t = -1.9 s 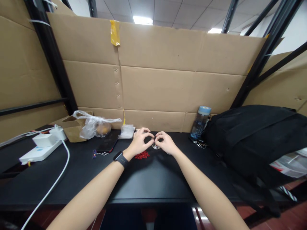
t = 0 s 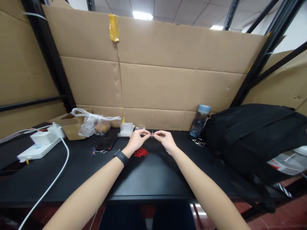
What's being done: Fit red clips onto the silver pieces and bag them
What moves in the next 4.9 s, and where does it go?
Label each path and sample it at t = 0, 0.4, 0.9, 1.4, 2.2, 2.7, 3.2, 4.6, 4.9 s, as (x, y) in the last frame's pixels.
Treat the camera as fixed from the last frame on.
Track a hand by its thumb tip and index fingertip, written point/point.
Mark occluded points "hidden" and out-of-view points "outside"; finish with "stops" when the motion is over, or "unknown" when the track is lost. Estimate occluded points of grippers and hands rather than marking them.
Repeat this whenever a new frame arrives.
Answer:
round silver disc: (151, 135) (152, 135) (152, 135) (158, 132) (165, 129) (157, 140) (157, 140) (149, 142) (147, 141)
round silver disc: (153, 135) (153, 135) (153, 135) (159, 132) (166, 129) (158, 139) (158, 140) hidden hidden
small clear plastic bag: hidden hidden hidden (124, 130) (149, 137) (149, 139) (149, 138) (147, 138) (146, 138)
left hand: (151, 135)/(151, 135) (150, 135)/(150, 135) (151, 135)/(151, 135) (123, 135)/(124, 134) (151, 144)/(150, 145) (150, 149)/(153, 146) (149, 149)/(153, 146) (148, 150)/(152, 148) (145, 149)/(149, 147)
right hand: (153, 136)/(154, 135) (154, 136)/(154, 130) (151, 141)/(152, 130) (156, 136)/(158, 126) (163, 133)/(164, 125) (157, 145)/(156, 137) (156, 148)/(156, 140) (152, 143)/(151, 142) (150, 142)/(151, 143)

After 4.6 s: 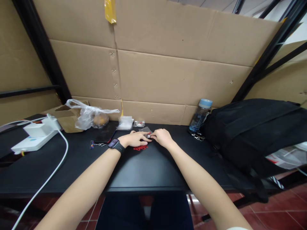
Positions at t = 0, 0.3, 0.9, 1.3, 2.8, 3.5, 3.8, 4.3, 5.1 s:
left hand: (147, 144)/(152, 142) (144, 143)/(148, 140) (144, 137)/(145, 137) (145, 138)/(146, 136) (146, 135)/(148, 130) (145, 136)/(147, 133) (147, 132)/(146, 134) (145, 134)/(147, 133) (146, 133)/(144, 135)
right hand: (151, 137)/(150, 136) (149, 136)/(150, 136) (150, 135)/(152, 137) (149, 136)/(151, 136) (150, 130)/(152, 127) (154, 133)/(153, 133) (155, 133)/(155, 133) (155, 137)/(152, 135) (154, 133)/(153, 129)

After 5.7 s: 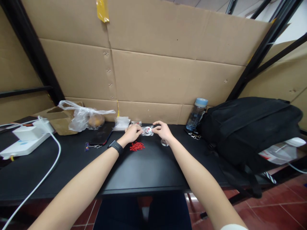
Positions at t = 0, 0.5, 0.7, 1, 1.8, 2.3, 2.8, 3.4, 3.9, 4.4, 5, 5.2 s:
round silver disc: (148, 130) (149, 132) (148, 132) (148, 133) (149, 135) (148, 135) (148, 134) (149, 131) (142, 124) (146, 125) stops
small clear plastic bag: (148, 131) (149, 132) (148, 133) (148, 133) (149, 135) (149, 135) (149, 134) (148, 131) (142, 124) (147, 125) stops
left hand: (143, 131)/(143, 133) (143, 132)/(142, 135) (143, 133)/(140, 136) (143, 132)/(142, 134) (145, 135)/(142, 137) (146, 135)/(144, 136) (146, 136)/(146, 136) (141, 134)/(142, 135) (136, 138)/(139, 139) (139, 142)/(140, 144) (143, 143)/(143, 143) (145, 145)/(145, 145)

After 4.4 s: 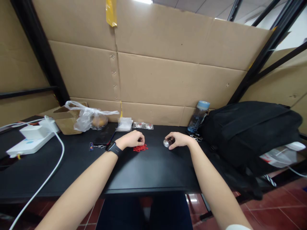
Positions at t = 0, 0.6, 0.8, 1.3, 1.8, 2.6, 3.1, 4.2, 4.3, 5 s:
round silver disc: (166, 142) (166, 142) (167, 140) (166, 138) (157, 130) (154, 130) (154, 130) (155, 140) (156, 140) (157, 141)
small red clip: hidden hidden hidden hidden (151, 132) (154, 131) (153, 132) (155, 138) stops
left hand: (142, 143)/(143, 145) (146, 144)/(146, 144) (148, 146)/(149, 146) (150, 146)/(149, 147) (151, 132)/(151, 132) (152, 131)/(152, 131) (153, 132)/(153, 132) (149, 136)/(150, 133) (141, 131)/(143, 129) (146, 142)/(144, 143)
right hand: (169, 149)/(165, 139) (169, 147)/(166, 141) (169, 145)/(166, 139) (168, 144)/(164, 136) (158, 138)/(157, 127) (154, 137)/(155, 132) (155, 134)/(154, 135) (157, 138)/(157, 139) (158, 138)/(158, 139) (168, 149)/(164, 141)

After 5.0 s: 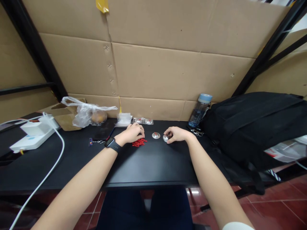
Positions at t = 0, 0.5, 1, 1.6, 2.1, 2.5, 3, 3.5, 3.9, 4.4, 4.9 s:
round silver disc: (156, 135) (156, 135) (156, 135) (156, 135) (156, 135) (156, 135) (156, 135) (156, 135) (155, 135) (155, 125) (152, 127)
round silver disc: (166, 137) (166, 137) (166, 137) (153, 125) (151, 125) (151, 125) (151, 124) (149, 130) (147, 131) (148, 126) (150, 127)
small red clip: hidden hidden (145, 130) (150, 127) (150, 127) (151, 128) (151, 128) (151, 131) (147, 131) (147, 126) (149, 126)
left hand: (145, 136)/(144, 138) (142, 137)/(141, 138) (144, 130)/(145, 129) (149, 128)/(149, 129) (149, 127)/(150, 127) (150, 128)/(151, 128) (149, 127)/(150, 126) (150, 132)/(150, 132) (147, 130)/(147, 131) (148, 126)/(148, 126) (151, 126)/(151, 126)
right hand: (168, 143)/(164, 136) (169, 143)/(164, 137) (169, 143)/(165, 136) (155, 133)/(154, 123) (151, 134)/(150, 123) (151, 135)/(152, 123) (153, 128)/(153, 130) (154, 131)/(153, 131) (157, 134)/(154, 135) (157, 125)/(157, 125) (152, 127)/(154, 126)

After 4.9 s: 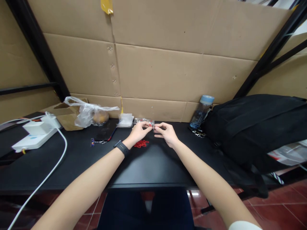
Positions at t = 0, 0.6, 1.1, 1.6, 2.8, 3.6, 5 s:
round silver disc: (154, 128) (156, 127) (161, 123) (165, 123) (160, 130) (152, 132) (154, 126)
round silver disc: (153, 128) (154, 127) (160, 123) (164, 123) (158, 130) (150, 132) (153, 126)
small red clip: (151, 127) (152, 126) (158, 122) (162, 122) hidden hidden hidden
small clear plastic bag: hidden hidden (126, 118) (150, 130) (150, 129) (149, 128) (153, 126)
left hand: (153, 127)/(152, 127) (150, 129)/(151, 127) (124, 123)/(124, 124) (150, 134)/(150, 136) (149, 141)/(152, 138) (150, 141)/(153, 139) (148, 129)/(146, 127)
right hand: (155, 128)/(156, 128) (157, 126)/(155, 122) (163, 123)/(162, 118) (164, 122)/(165, 117) (155, 137)/(156, 134) (154, 133)/(153, 133) (159, 130)/(160, 126)

